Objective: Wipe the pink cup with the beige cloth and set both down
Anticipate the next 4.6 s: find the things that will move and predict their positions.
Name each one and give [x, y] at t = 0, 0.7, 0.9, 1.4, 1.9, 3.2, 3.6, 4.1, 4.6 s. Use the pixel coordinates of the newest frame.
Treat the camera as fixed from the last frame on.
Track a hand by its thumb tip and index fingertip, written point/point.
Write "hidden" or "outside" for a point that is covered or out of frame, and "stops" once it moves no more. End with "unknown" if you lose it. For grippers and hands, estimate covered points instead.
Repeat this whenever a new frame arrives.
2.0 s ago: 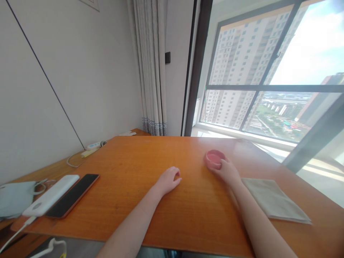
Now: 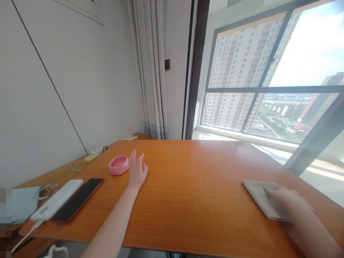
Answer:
pink cup: [119, 166] [119, 166] [119, 166] [119, 166] [119, 166] [119, 166] [119, 166] [119, 162] [156, 157]
beige cloth: [269, 199] [181, 189] [148, 187] [113, 190] [106, 192] stops
left hand: [144, 164]/[144, 154] [173, 188]/[175, 179] [143, 180]/[140, 175] [105, 181]/[103, 171] [187, 185]/[189, 182] [188, 183]/[187, 185] [169, 165]/[170, 164] [131, 164]/[126, 163] [160, 165]/[157, 167]
right hand: [266, 186]/[274, 188] [187, 174]/[186, 171] [182, 175]/[182, 170] [189, 178]/[187, 174] [196, 173]/[193, 171] [188, 179]/[185, 181] [190, 176]/[187, 177] [190, 178]/[187, 181] [191, 177]/[187, 174]

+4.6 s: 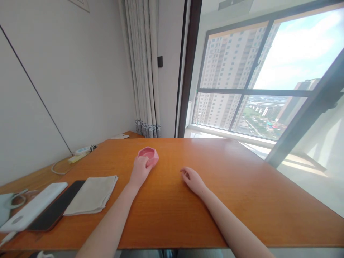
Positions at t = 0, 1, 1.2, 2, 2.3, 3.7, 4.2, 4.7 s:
pink cup: [148, 156] [172, 171] [172, 171] [172, 171] hidden [169, 160] [163, 160] [165, 159]
beige cloth: [92, 195] [92, 195] [102, 193] [113, 190] [160, 168] hidden [170, 167] [169, 168]
left hand: [153, 164]/[149, 166] [139, 161]/[136, 154] [109, 172]/[99, 165] [115, 173]/[114, 171] [155, 155]/[154, 152] [167, 161]/[163, 158] [163, 160]/[162, 154] [166, 161]/[160, 152]
right hand: [183, 175]/[180, 172] [175, 184]/[177, 165] [175, 184]/[178, 165] [176, 179]/[183, 159] [182, 159]/[172, 158] unknown

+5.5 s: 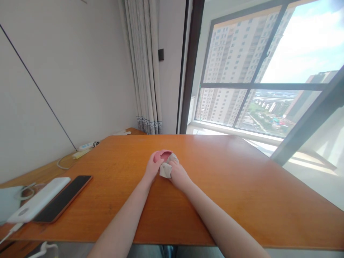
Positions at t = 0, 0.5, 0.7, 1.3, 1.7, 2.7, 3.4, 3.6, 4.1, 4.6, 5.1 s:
beige cloth: [168, 166] [173, 167] [169, 167] [169, 166] [170, 167] [170, 165] [171, 172] [165, 168] [166, 171] [168, 169] [186, 158]
right hand: [167, 173]/[165, 170] [168, 172]/[165, 166] [167, 172]/[165, 168] [168, 170]/[167, 170] [170, 169]/[170, 171] [169, 167]/[166, 166] [168, 169]/[164, 169] [166, 170]/[162, 169] [168, 171]/[163, 169] [168, 170]/[163, 163] [182, 163]/[179, 154]

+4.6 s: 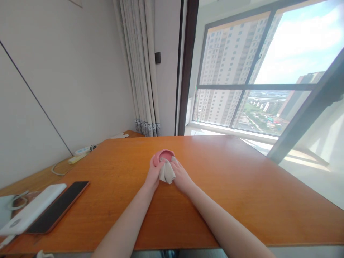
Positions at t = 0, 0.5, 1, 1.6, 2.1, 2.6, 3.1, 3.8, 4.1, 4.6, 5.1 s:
pink cup: [164, 157] [162, 163] [156, 156] [172, 172] [168, 163] [174, 174] [171, 168] [168, 162] [172, 168] [171, 168] [165, 160]
beige cloth: [167, 171] [185, 159] [164, 169] [181, 160] [179, 160] [180, 160] [180, 161] [177, 161] [181, 159] stops
left hand: [164, 159]/[159, 154] [160, 160]/[156, 160] [157, 156]/[157, 155] [167, 160]/[173, 158] [166, 159]/[167, 153] [169, 162]/[174, 161] [164, 158]/[173, 158] [167, 160]/[170, 153] [165, 158]/[173, 158] [166, 159]/[168, 158] [159, 156]/[161, 155]
right hand: [168, 172]/[162, 166] [181, 164]/[179, 156] [168, 174]/[169, 156] [182, 159]/[177, 154] [174, 163]/[180, 152] [180, 162]/[176, 158] [179, 165]/[175, 156] [174, 166]/[174, 155] [179, 164]/[177, 156] unknown

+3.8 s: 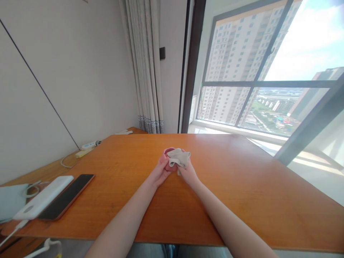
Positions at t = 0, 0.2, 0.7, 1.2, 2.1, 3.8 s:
left hand: [169, 156]/[172, 150] [167, 155]/[176, 155] [168, 156]/[170, 155] [161, 153]/[163, 151] [170, 159]/[172, 153] [172, 159]/[169, 152]

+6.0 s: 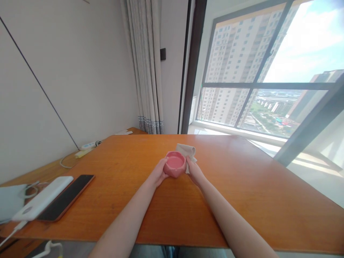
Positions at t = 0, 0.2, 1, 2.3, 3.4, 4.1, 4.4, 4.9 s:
pink cup: [175, 164] [171, 158] [178, 164] [178, 162] [175, 160] [172, 164] [164, 158] [175, 164]
beige cloth: [187, 154] [188, 155] [192, 158] [193, 159] hidden [185, 166] [184, 170] [182, 177]
left hand: [168, 158]/[172, 157] [166, 156]/[165, 154] [169, 158]/[173, 160] [167, 157]/[173, 160] [172, 160]/[172, 158] [163, 156]/[168, 155] [154, 154]/[159, 152] [166, 157]/[168, 155]

